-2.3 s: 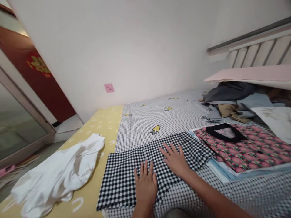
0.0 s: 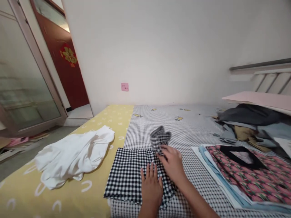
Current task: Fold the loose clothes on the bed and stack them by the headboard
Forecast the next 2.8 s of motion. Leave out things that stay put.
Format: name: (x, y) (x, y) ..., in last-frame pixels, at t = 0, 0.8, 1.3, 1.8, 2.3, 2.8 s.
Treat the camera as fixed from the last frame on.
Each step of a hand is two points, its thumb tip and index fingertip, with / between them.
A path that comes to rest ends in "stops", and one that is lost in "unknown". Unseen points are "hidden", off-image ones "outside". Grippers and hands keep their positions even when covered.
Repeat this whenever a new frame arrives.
black-and-white checkered garment: (143, 170) (139, 173) (140, 174) (139, 176) stops
left hand: (161, 176)/(157, 165) (162, 183)/(162, 173) (140, 211)/(145, 196) (142, 157)/(145, 148) (141, 166)/(139, 157) (124, 181)/(124, 167)
right hand: (159, 153)/(157, 152) (172, 191)/(160, 177) (172, 192)/(161, 184) (144, 162)/(144, 152) (143, 173)/(142, 163) (173, 199)/(169, 182)

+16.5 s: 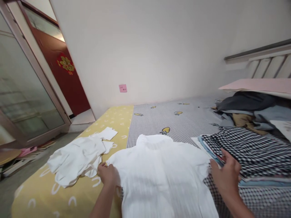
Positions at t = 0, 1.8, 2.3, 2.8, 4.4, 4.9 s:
white short-sleeved shirt: (163, 180) hidden hidden (183, 183) (160, 162) (160, 162)

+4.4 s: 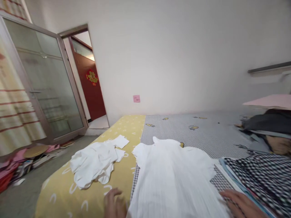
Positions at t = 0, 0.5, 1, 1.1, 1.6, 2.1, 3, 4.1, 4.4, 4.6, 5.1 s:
white short-sleeved shirt: (175, 185) (175, 185) (170, 181) (169, 182) (172, 187) (172, 187) (172, 187) (175, 187) (177, 194) (177, 194) (178, 195)
left hand: (119, 197)/(121, 195) (141, 165)/(141, 161) (134, 155)/(133, 156) (133, 155)/(132, 155) (176, 173)/(180, 165) (164, 153)/(164, 148) outside outside outside outside outside

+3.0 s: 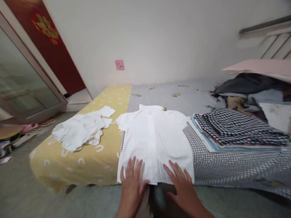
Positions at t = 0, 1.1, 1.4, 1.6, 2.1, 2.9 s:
left hand: (139, 176)/(141, 161) (152, 167)/(157, 159) (156, 185)/(155, 183) (158, 179)/(156, 179) (148, 174)/(151, 175) unknown
right hand: (171, 186)/(164, 166) (165, 139)/(162, 132) (186, 173)/(185, 174) (188, 174)/(188, 172) (178, 168)/(177, 165) (189, 171)/(194, 166)

